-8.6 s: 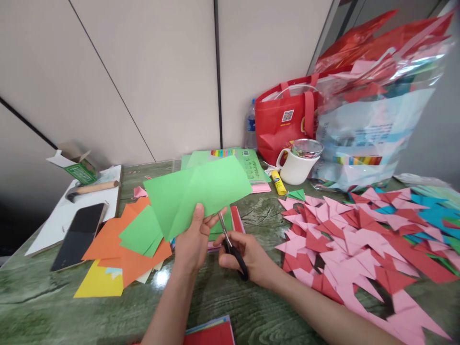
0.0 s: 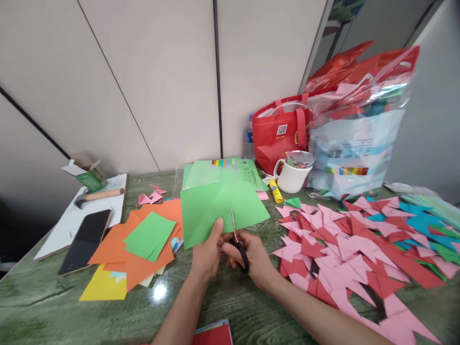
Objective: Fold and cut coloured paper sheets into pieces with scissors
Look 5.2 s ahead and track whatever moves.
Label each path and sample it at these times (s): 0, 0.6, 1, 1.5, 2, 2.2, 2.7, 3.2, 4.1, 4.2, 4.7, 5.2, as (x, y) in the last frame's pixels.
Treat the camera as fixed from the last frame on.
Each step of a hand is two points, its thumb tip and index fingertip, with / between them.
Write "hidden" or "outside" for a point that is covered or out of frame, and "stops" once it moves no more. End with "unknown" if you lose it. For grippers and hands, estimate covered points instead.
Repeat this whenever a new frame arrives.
black-handled scissors: (237, 243) (228, 251) (237, 237) (238, 241) (241, 246) (238, 242) (228, 246) (238, 241) (262, 223) (262, 223) (257, 226) (256, 226)
green paper sheet: (218, 210) (190, 209) (192, 210) (205, 217) (218, 222) (177, 210) (145, 241) stops
small green paper square: hidden (251, 230) (253, 222) (233, 215) (231, 215) (188, 207) (156, 224) stops
creased green paper sheet: hidden (221, 226) (221, 226) (221, 226) (221, 226) (221, 226) (221, 226) (211, 232) (228, 209) stops
left hand: (225, 219)/(231, 219) (206, 214)/(211, 205) (210, 218)/(203, 207) (239, 240)/(238, 234) (225, 229)/(223, 224) (188, 216)/(184, 209) (193, 215)/(192, 213) (185, 213)/(187, 210) (205, 214)/(209, 207) (206, 215)/(208, 207) (209, 216)/(208, 203) (210, 217)/(210, 203)
right hand: (221, 247)/(225, 244) (215, 255)/(221, 249) (251, 242)/(241, 233) (246, 237)/(235, 233) (233, 240)/(232, 233) (232, 241)/(229, 229) (233, 249)/(222, 243) (239, 240)/(232, 233) (249, 219)/(256, 215) (248, 220)/(255, 216) (244, 221)/(251, 217) (243, 222)/(249, 218)

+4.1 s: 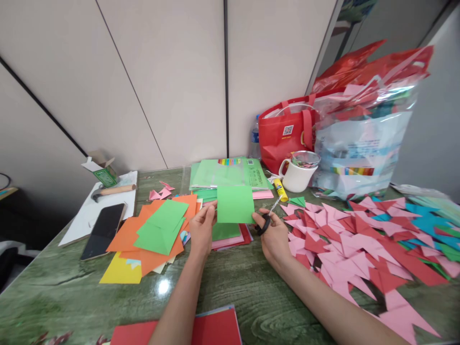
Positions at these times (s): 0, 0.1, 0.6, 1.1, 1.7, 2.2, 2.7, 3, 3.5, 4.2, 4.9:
black-handled scissors: (267, 218) (267, 218) (262, 221) (261, 221) (261, 221) (263, 221) (264, 220) (262, 220) (262, 220) (261, 220) (257, 230)
left hand: (213, 208)/(216, 202) (214, 209)/(216, 202) (217, 210)/(215, 199) (218, 211)/(217, 199) (216, 209)/(213, 197) (212, 208)/(211, 198) (216, 207)/(217, 198) (217, 207)/(219, 198) (216, 206)/(220, 199) (216, 208)/(213, 198) (236, 219)/(235, 211)
right hand: (255, 214)/(261, 211) (254, 215)/(260, 212) (250, 216)/(256, 213) (249, 217)/(254, 213) (249, 217)/(254, 213) (251, 216)/(256, 213) (252, 215)/(257, 212) (250, 216)/(255, 212) (250, 216)/(254, 213) (249, 216)/(253, 212) (245, 223)/(252, 216)

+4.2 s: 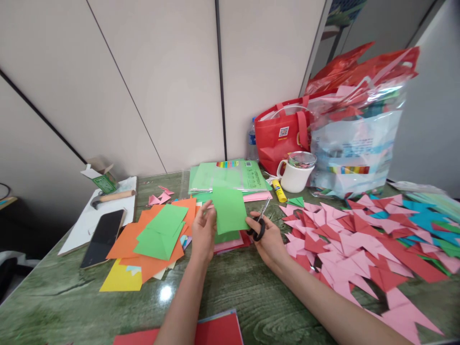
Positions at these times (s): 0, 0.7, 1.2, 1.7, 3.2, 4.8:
black-handled scissors: (260, 222) (256, 232) (231, 250) (233, 249) (236, 243) (236, 242)
creased green paper sheet: (229, 211) (225, 207) (203, 200) (209, 204) (214, 205) (214, 204)
left hand: (215, 212)/(212, 202) (236, 221)/(235, 214) (203, 207)/(205, 200) (217, 210)/(222, 213) (224, 214)/(223, 212) (215, 210)/(213, 206)
right hand: (248, 219)/(252, 214) (244, 226)/(251, 218) (224, 273)/(219, 248) (223, 271)/(227, 245) (226, 257)/(226, 242) (225, 250)/(228, 246)

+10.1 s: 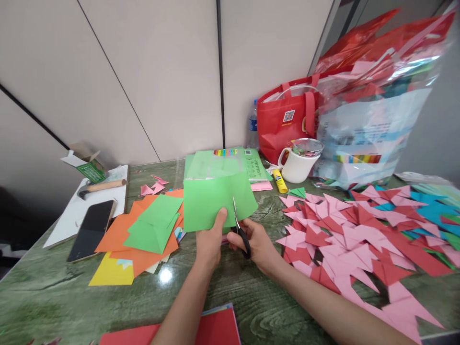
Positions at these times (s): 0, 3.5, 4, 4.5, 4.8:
creased green paper sheet: (218, 201) (207, 200) (209, 197) stops
left hand: (222, 209)/(212, 203) (220, 212)/(222, 217) unknown
right hand: (225, 237)/(230, 231) (226, 243)/(226, 236) (227, 246)/(225, 231) stops

